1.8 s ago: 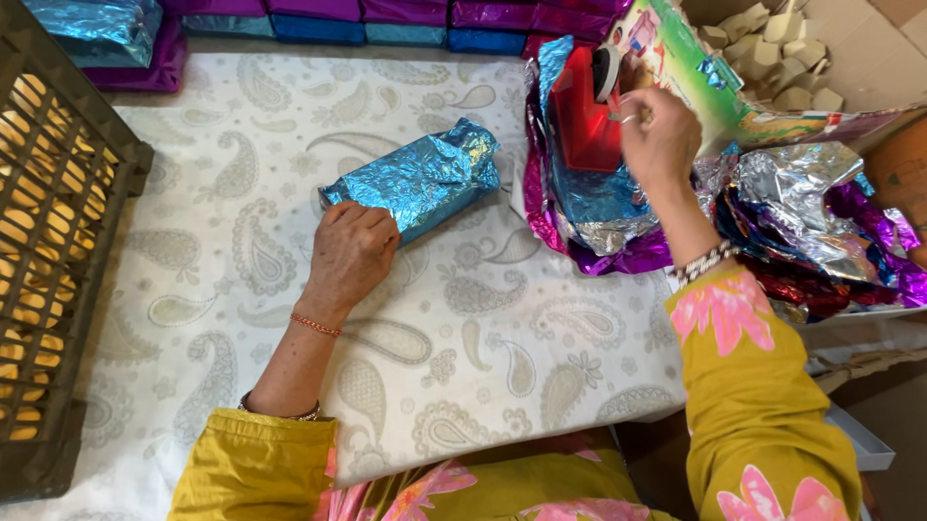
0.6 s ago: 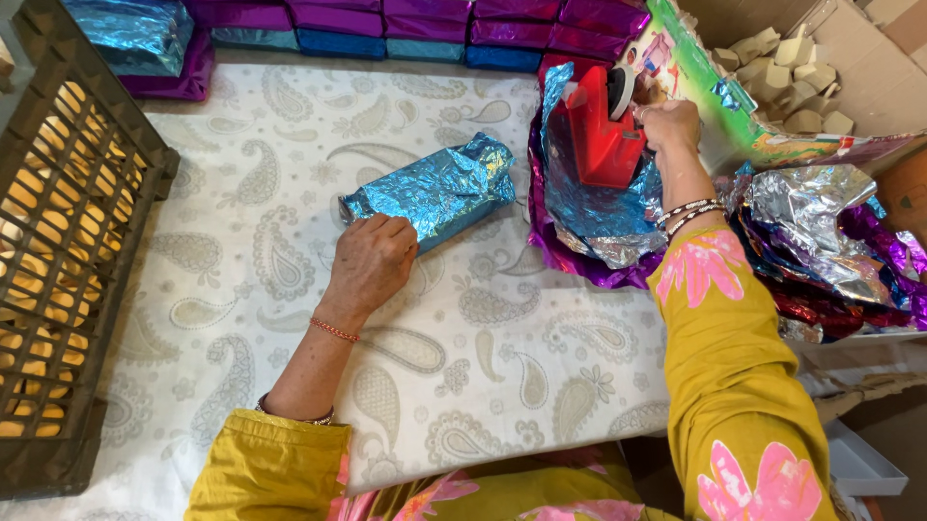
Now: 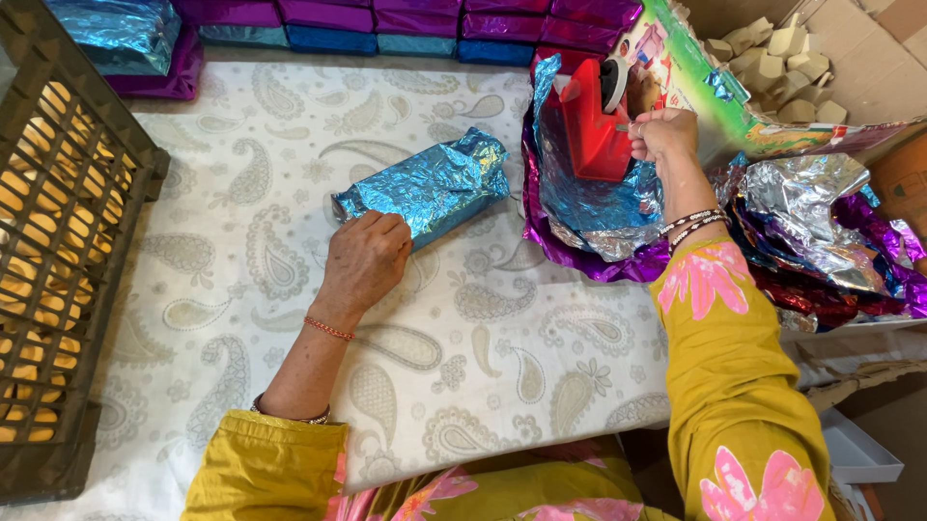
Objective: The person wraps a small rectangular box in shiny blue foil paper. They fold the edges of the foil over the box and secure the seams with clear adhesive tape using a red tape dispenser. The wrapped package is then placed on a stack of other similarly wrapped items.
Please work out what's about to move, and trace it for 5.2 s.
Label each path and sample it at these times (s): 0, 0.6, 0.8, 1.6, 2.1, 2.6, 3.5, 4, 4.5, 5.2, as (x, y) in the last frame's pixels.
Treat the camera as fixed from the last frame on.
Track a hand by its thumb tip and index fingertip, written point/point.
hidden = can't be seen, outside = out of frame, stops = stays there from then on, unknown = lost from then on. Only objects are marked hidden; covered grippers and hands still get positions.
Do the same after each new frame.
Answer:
piece of clear tape: (624, 122) (626, 119) (626, 123) (630, 130) (631, 133) (631, 141) (420, 236) (419, 237) (423, 236) hidden
left hand: (407, 239)/(404, 240) (408, 239)/(403, 240) (408, 238)/(403, 239) (407, 237)/(402, 238) (405, 239)/(402, 243) (407, 242)/(401, 246) (397, 244)/(397, 246) (394, 245)/(397, 248) (403, 248)/(411, 222) (408, 246)/(417, 227)
right hand: (634, 125)/(636, 122) (637, 133)/(636, 134) (644, 123)/(636, 140) (631, 136)/(628, 144) (634, 140)/(632, 145) (633, 148)/(633, 153) (419, 232)/(426, 235) (419, 231)/(429, 239) (423, 234)/(439, 246) (427, 238)/(442, 243)

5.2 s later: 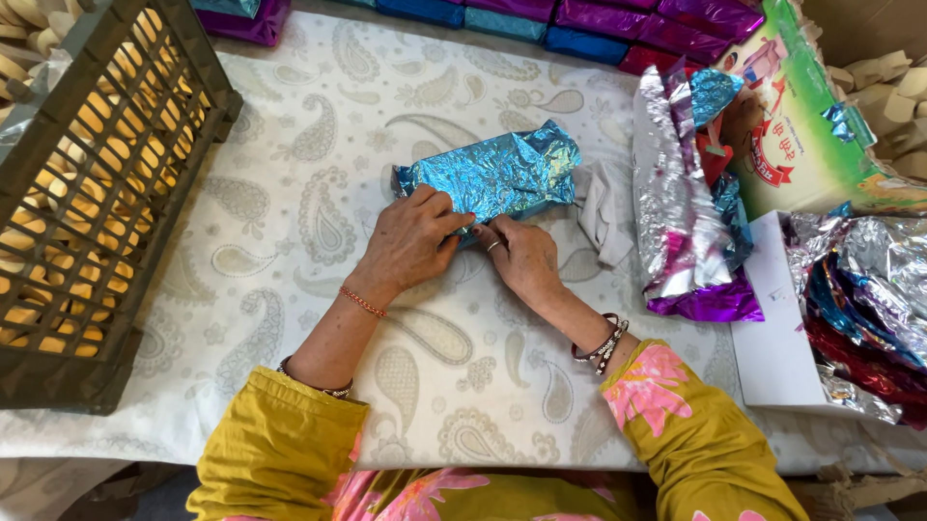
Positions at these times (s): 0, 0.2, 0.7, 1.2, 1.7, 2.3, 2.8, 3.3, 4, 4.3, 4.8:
box wrapped in blue foil: (488, 177) (490, 177) (499, 182) (499, 182) (490, 191) (482, 185) (481, 188) (515, 209) (497, 209) (502, 215) (517, 219)
left hand: (457, 237)/(470, 220) (459, 238)/(469, 218) (455, 205)/(440, 160) (455, 195)/(423, 148) (450, 194)/(440, 174) (457, 200)/(437, 184) (464, 213)/(453, 181) (476, 223)/(465, 174) (476, 239)/(469, 180) (495, 250)/(462, 170) (562, 259)/(553, 234)
right hand: (478, 232)/(492, 239) (479, 233)/(492, 240) (554, 189)/(540, 220) (549, 189)/(531, 211) (550, 189)/(532, 188) (526, 200)/(526, 180) (532, 209)/(542, 178) (533, 227)/(568, 178) (520, 232)/(552, 182) (516, 237)/(547, 183) (546, 257)/(551, 187)

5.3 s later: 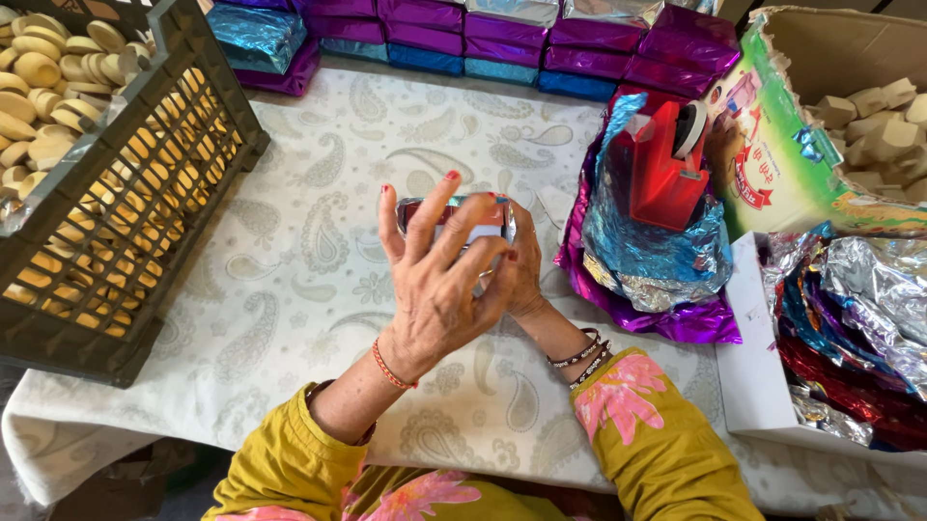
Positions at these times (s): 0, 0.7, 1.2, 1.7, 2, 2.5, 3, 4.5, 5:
box wrapped in blue foil: (458, 229) (447, 227) (458, 213) (485, 197) (482, 197) (474, 204) (476, 205) (475, 214) (477, 217)
left hand: (505, 256)/(498, 255) (419, 210)/(405, 175) (444, 233)/(420, 174) (453, 216)/(419, 187) (453, 217)/(443, 189) (457, 227)/(452, 204) (465, 219)/(444, 190) (450, 228)/(456, 226) (452, 234)/(461, 215)
right hand: (463, 247)/(492, 207) (469, 253)/(502, 199) (480, 241)/(513, 192) (512, 224)/(538, 181) (516, 224)/(529, 181) (508, 238)/(506, 206) (493, 224)/(502, 208) (483, 233)/(493, 219) (490, 215)/(503, 194)

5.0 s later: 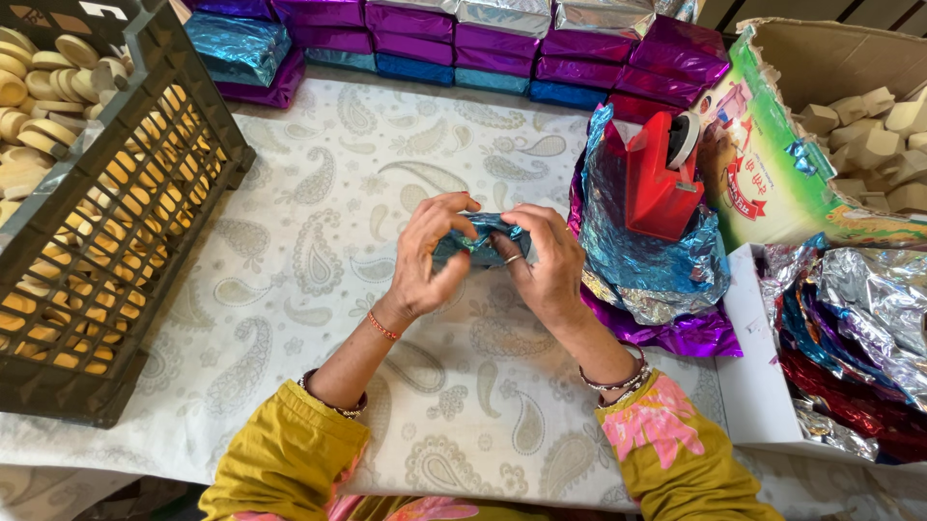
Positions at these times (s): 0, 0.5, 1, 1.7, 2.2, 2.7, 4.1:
left hand: (457, 257)/(466, 238) (460, 235)/(465, 225) (459, 233)/(464, 228) (457, 246)/(470, 239) stops
right hand: (495, 236)/(509, 215) (498, 243)/(505, 224) (496, 241)/(497, 219) (498, 239)/(496, 232) (496, 243)/(497, 219) (501, 236)/(500, 212) (498, 234)/(498, 225)

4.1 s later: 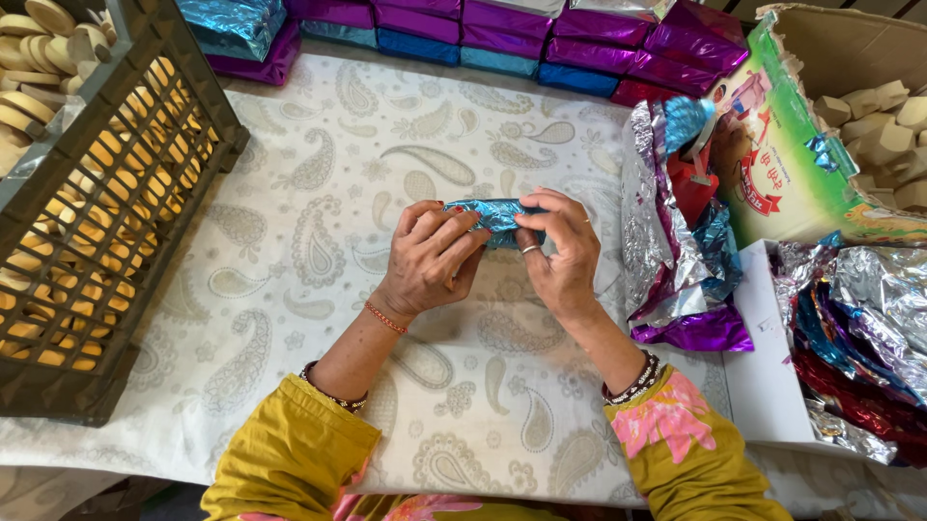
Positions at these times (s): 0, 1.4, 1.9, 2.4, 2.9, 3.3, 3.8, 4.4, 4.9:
right hand: (518, 227)/(521, 219) (502, 238)/(528, 192) (508, 238)/(513, 206) (510, 236)/(511, 195) (512, 234)/(507, 204) (594, 193)/(595, 186) (722, 164)/(725, 165) (693, 169)/(697, 174) (699, 165)/(702, 165)

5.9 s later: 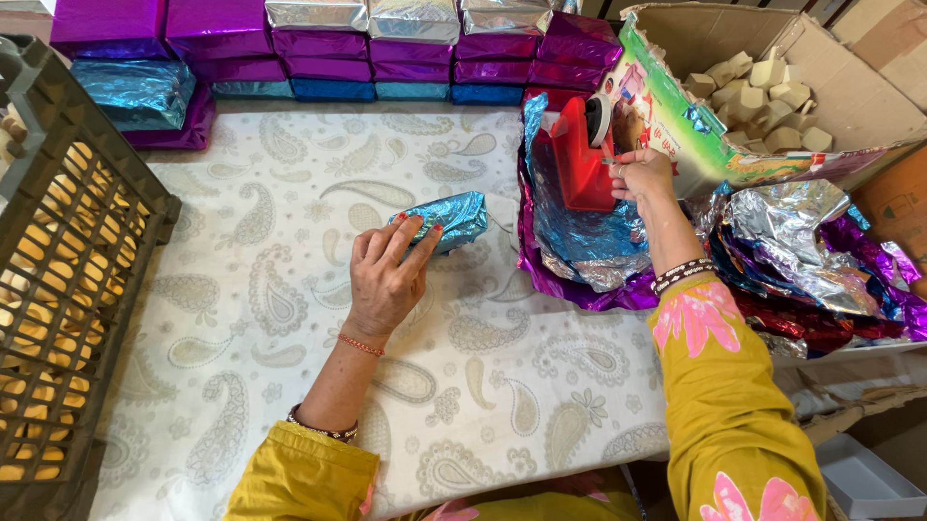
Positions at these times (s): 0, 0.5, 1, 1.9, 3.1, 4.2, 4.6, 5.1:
box wrapped in blue foil: (440, 223) (442, 222) (442, 222) (441, 220) (440, 223) (449, 227) (451, 240) (425, 205)
piece of clear tape: (608, 153) (617, 158) (611, 165) (612, 173) (462, 233) hidden hidden hidden
left hand: (420, 246)/(436, 230) (421, 246)/(437, 230) (423, 246)/(437, 230) (426, 244)/(439, 228) (434, 252)/(448, 237) (444, 255)/(408, 205) (439, 267)/(434, 224) (403, 229)/(389, 210)
right hand: (615, 165)/(622, 159) (630, 158)/(623, 170) (613, 169)/(611, 176) (609, 176)/(605, 184) (464, 230)/(485, 249) (478, 258)/(478, 266) (482, 261)/(479, 263) (485, 249)/(478, 249)

